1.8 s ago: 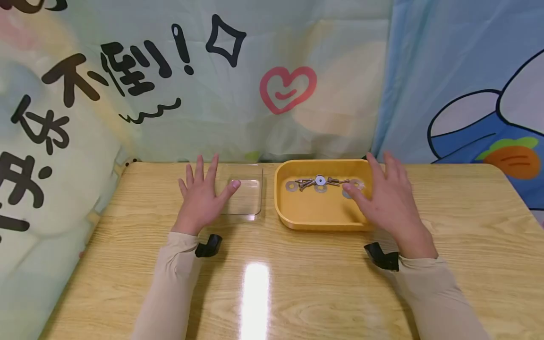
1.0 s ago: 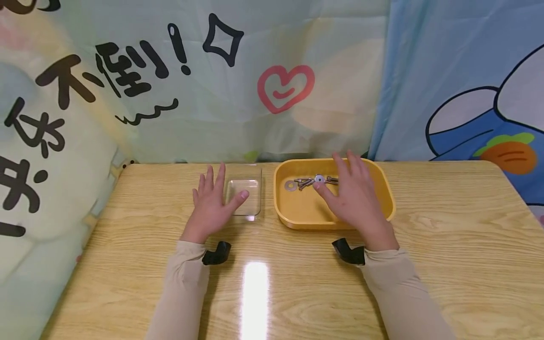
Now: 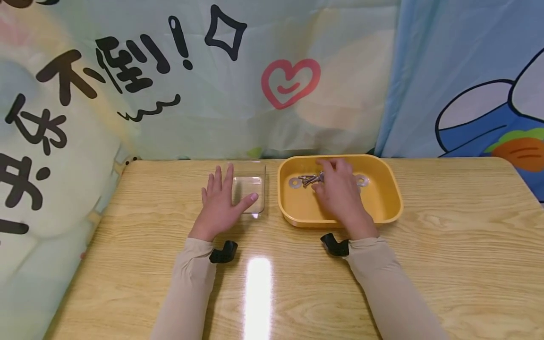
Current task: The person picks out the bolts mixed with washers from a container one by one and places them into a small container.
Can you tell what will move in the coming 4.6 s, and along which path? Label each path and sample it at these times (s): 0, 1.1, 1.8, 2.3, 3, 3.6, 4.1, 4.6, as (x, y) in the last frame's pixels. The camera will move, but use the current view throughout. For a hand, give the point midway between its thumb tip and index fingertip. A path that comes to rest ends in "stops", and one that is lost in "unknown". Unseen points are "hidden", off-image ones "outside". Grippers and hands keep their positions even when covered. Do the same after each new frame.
silver bolt: hidden hidden (311, 190) (311, 191) (313, 185) (310, 179) (304, 177) (297, 177)
right hand: (330, 173) (329, 184) (328, 190) (329, 190) (329, 185) (329, 179) (324, 178) (314, 178)

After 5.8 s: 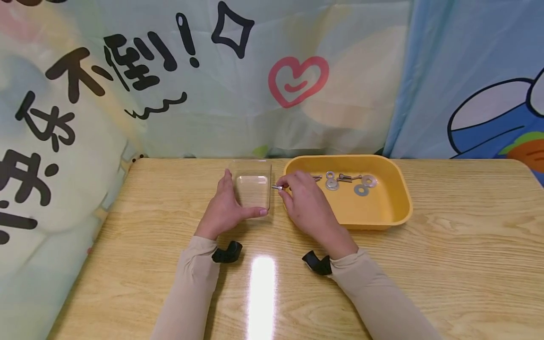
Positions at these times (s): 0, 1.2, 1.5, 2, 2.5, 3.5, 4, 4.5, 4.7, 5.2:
silver bolt: (278, 187) (263, 194) (262, 196) (251, 194) stops
right hand: (296, 188) (283, 193) (282, 194) (282, 194) (283, 193) (298, 184) (306, 181) (313, 178) (315, 179) (319, 182)

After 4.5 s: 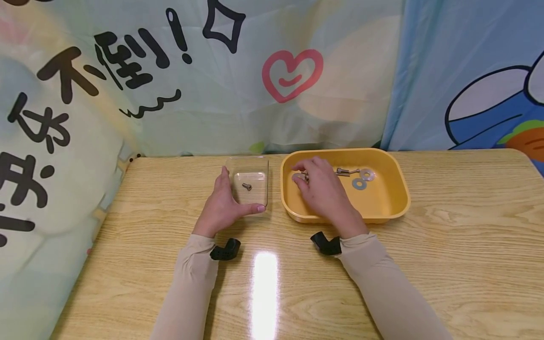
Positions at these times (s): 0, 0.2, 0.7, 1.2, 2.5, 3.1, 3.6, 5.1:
right hand: (310, 173) (312, 174) (317, 176) (321, 178) (325, 181) (329, 184) (326, 187) (323, 183)

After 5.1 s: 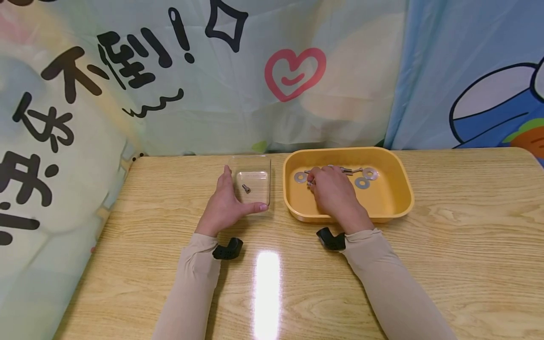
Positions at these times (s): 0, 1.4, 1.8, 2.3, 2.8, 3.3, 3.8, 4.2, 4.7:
silver bolt: (310, 184) (303, 177) (295, 181) (292, 179) (280, 182) (273, 185) (265, 188) (263, 190) (259, 194)
right hand: (326, 182) (320, 177) (312, 180) (308, 179) (298, 182) (291, 183) (283, 187) (280, 189) (277, 191)

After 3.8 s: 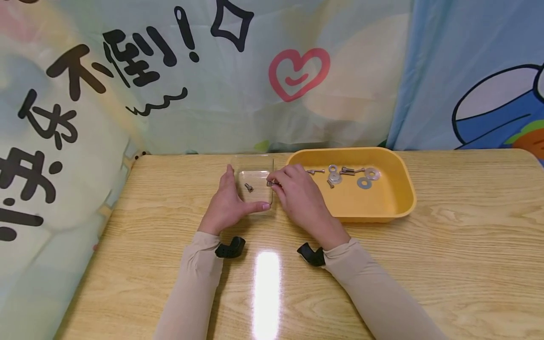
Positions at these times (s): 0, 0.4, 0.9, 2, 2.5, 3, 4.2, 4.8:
silver bolt: (270, 183) (268, 185) (264, 189) (249, 192) stops
right hand: (287, 182) (284, 184) (281, 187) (282, 190) (284, 188) (287, 185) (300, 176) (309, 173)

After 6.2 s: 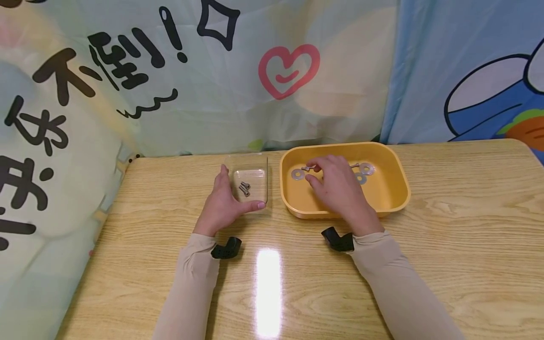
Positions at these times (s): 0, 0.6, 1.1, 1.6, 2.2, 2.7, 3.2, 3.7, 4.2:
right hand: (322, 171) (328, 174) (333, 177) (335, 179) (337, 181) (338, 181) (338, 183) stops

